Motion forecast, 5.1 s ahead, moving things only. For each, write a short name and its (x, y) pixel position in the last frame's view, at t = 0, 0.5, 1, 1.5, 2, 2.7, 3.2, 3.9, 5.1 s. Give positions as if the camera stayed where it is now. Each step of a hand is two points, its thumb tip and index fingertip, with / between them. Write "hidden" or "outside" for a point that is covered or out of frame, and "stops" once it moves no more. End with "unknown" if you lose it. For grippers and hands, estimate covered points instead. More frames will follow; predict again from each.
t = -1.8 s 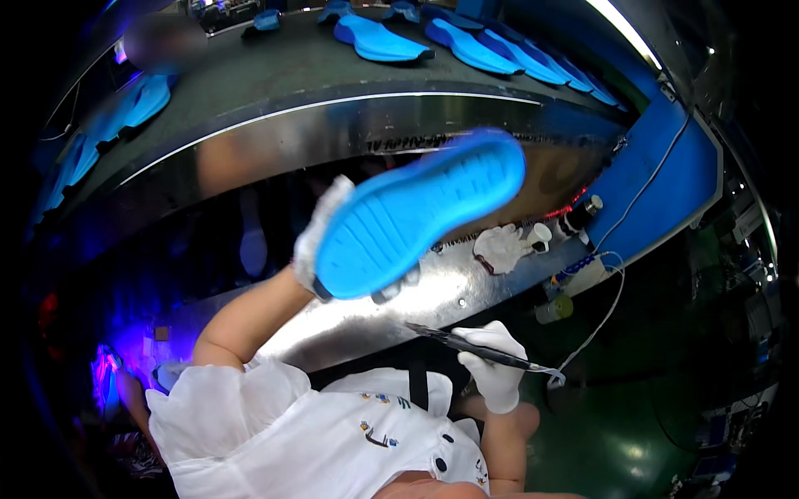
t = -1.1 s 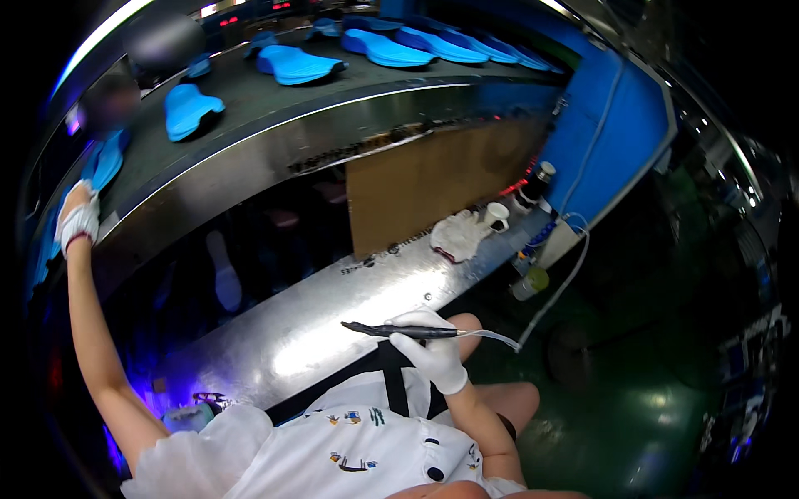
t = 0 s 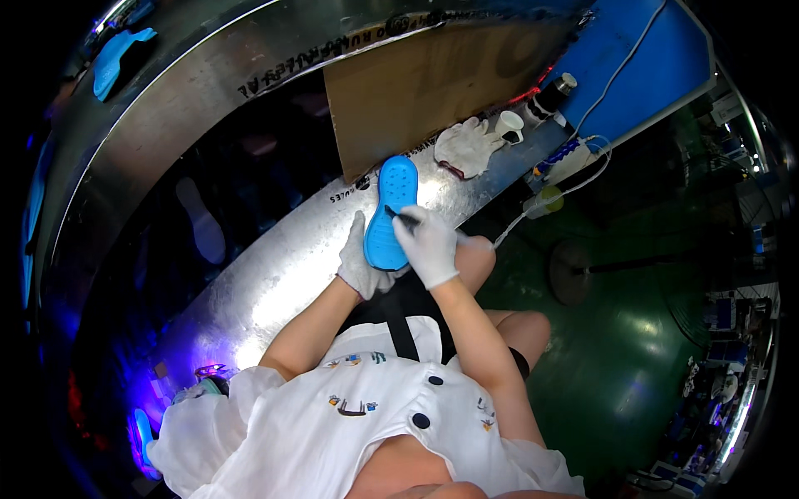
black glue brush with tube: (404, 218) (425, 262) (393, 316) (399, 305) (403, 303) (405, 318) (411, 321) (438, 286) (436, 285)
blue shoe sole: (393, 212) (396, 214) (399, 198) (423, 211) (422, 207) (430, 238) (425, 241) (412, 216) hidden
left hand: (355, 213)/(399, 220) (357, 214)/(409, 215) (362, 193)/(430, 206) (369, 180)/(428, 198) (378, 179)/(434, 191) (395, 194)/(425, 214) (404, 191)/(418, 200) (388, 171)/(412, 180) unknown
right hand: (396, 220)/(405, 217) (399, 260)/(401, 248) (384, 301)/(389, 290) (397, 307)/(396, 300) (392, 299)/(395, 287) (402, 325)/(398, 310) (395, 319)/(390, 304) (434, 300)/(425, 284) (421, 298)/(425, 278)

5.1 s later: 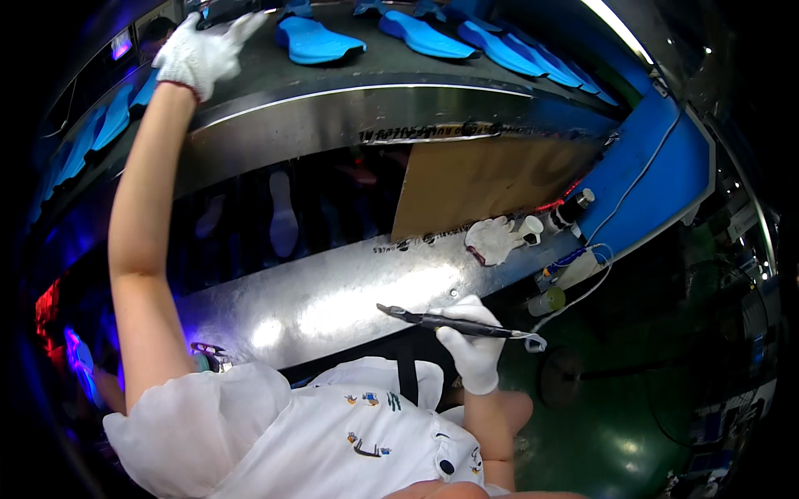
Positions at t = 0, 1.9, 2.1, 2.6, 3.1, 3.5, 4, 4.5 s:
black glue brush with tube: (449, 323) (445, 283) (462, 291) (420, 312) (442, 306) (406, 332) (420, 329) (414, 329)
blue shoe sole: (116, 115) (437, 275) (434, 267) (436, 268) (432, 265) (430, 256) (450, 272) (453, 282)
left hand: (239, 52)/(256, 14) (392, 273)/(431, 286) (384, 267)/(434, 287) (383, 270)/(435, 286) (380, 261)/(437, 280) (381, 250)/(436, 265) (401, 235)/(444, 257) (411, 237)/(445, 258)
right hand: (435, 332)/(443, 314) (437, 288)/(445, 281) (436, 290)/(444, 284) (424, 301)/(430, 289) (433, 310)/(439, 299) (409, 325)/(414, 319) (413, 330)/(417, 316) (412, 334)/(413, 319)

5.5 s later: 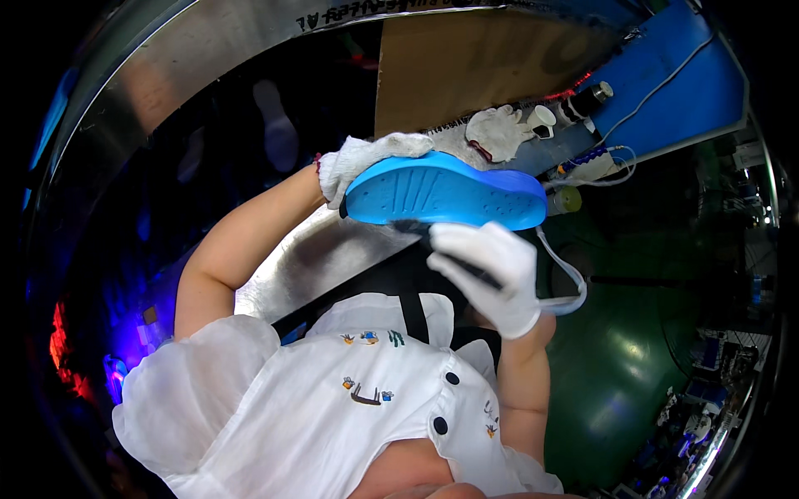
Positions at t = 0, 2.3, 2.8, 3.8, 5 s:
black glue brush with tube: (456, 259) (470, 225) (491, 220) (452, 220) (416, 268)
blue shoe sole: (443, 193) outside stops
blue shoe sole: hidden hidden (420, 192) (442, 173) (462, 186)
left hand: (427, 139)/(430, 169) (101, 174)/(96, 121) (394, 248)/(394, 235) (385, 173)/(451, 193) (406, 145)/(455, 168)
right hand: (439, 259)/(439, 241) (462, 226)/(465, 213) (486, 216)/(491, 210) (439, 223)/(440, 209) (420, 272)/(419, 261)

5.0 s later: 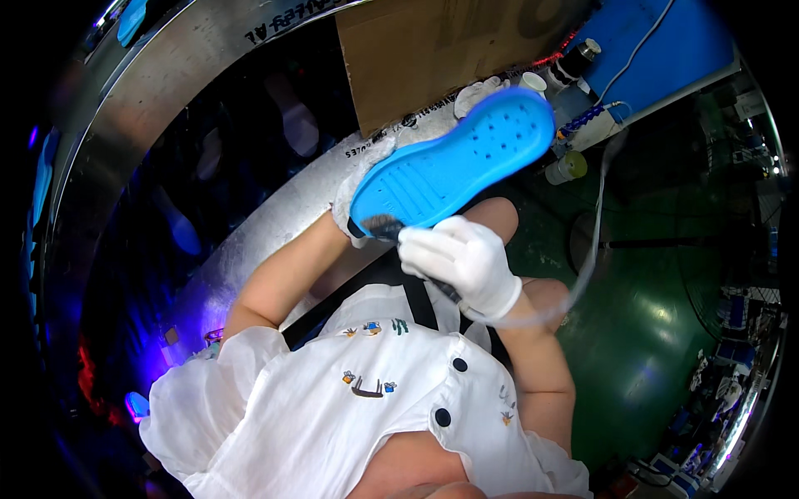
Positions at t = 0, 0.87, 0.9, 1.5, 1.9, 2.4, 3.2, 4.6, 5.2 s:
black glue brush with tube: (415, 256) (450, 259) (463, 246) (488, 227) (472, 225) (482, 256) (483, 199) (427, 209) (418, 248)
blue shoe sole: (452, 165) (446, 186) (450, 186) (436, 158) (450, 146) (386, 132) hidden hidden hidden
left hand: (389, 132)/(444, 147) (401, 148)/(417, 152) (400, 143)/(419, 151) (399, 111)/(417, 143) (392, 92)/(428, 132) (294, 137)/(393, 133) unknown
right hand: (420, 259)/(416, 248) (437, 257)/(436, 239) (444, 250)/(445, 231) (476, 242)/(474, 222) (460, 245)/(461, 222) (454, 259)/(467, 237) (472, 200)/(476, 184) (425, 210)/(432, 200) (421, 239)/(423, 225)

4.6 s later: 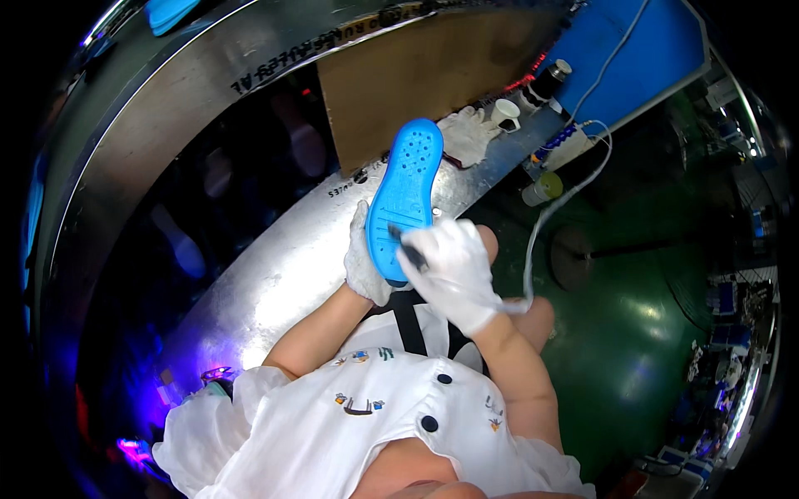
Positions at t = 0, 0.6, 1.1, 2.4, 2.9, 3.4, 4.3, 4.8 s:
black glue brush with tube: (411, 251) (405, 291) (430, 264) (429, 277) (444, 282) (463, 279) (446, 265) (450, 265)
blue shoe sole: (404, 200) (413, 197) (408, 198) (433, 228) (424, 221) (412, 201) (95, 67) (120, 56)
left hand: (358, 204)/(417, 198) (357, 213)/(427, 214) (349, 200)/(420, 200) (405, 187)/(412, 195) (404, 189)/(420, 177) (373, 155)/(385, 164) (50, 162)/(136, 58) (42, 218)/(42, 222)
right hand: (409, 251)/(415, 242) (407, 281)/(409, 270) (413, 267)/(420, 260) (410, 296)/(408, 279) (426, 298)/(420, 281) (444, 293)/(442, 277) (429, 276)/(438, 256) (437, 275)/(440, 258)

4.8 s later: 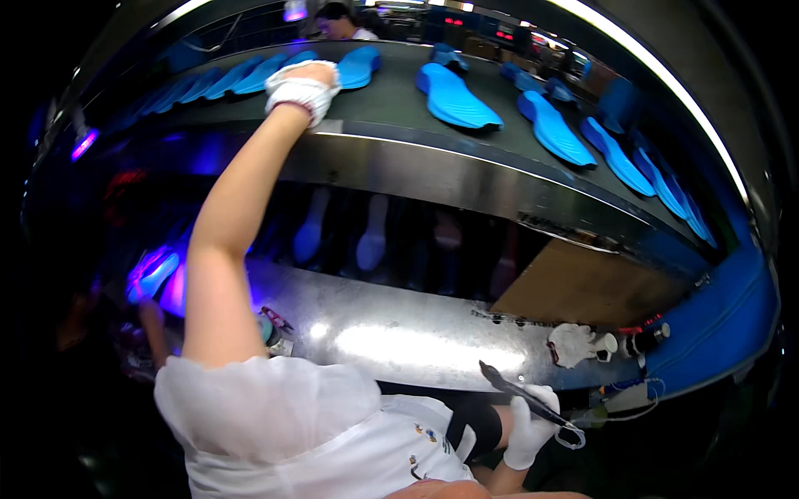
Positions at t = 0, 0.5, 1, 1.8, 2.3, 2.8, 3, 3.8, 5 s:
black glue brush with tube: (524, 398) (536, 405) (535, 399) (549, 387) (519, 395) (487, 395) (508, 392) (496, 411) (502, 392)
blue shoe sole: (297, 62) (444, 239) (505, 341) (537, 354) (540, 346) (543, 340) (547, 346) (537, 372) (547, 332)
left hand: (325, 89)/(318, 89) (429, 348)/(429, 348) (477, 306)/(492, 324) (494, 336)/(523, 373) (490, 330)/(527, 370) (500, 315)/(531, 362) (509, 313)/(536, 352) (530, 340)/(531, 352) (513, 308)/(533, 333)
right hand: (512, 398)/(523, 389) (532, 404)/(539, 398) (532, 397)/(538, 394) (530, 378)/(539, 376) (511, 384)/(521, 379) (493, 388)/(505, 385) (500, 397)/(508, 389) (494, 413)/(501, 397) (499, 385)/(510, 375)

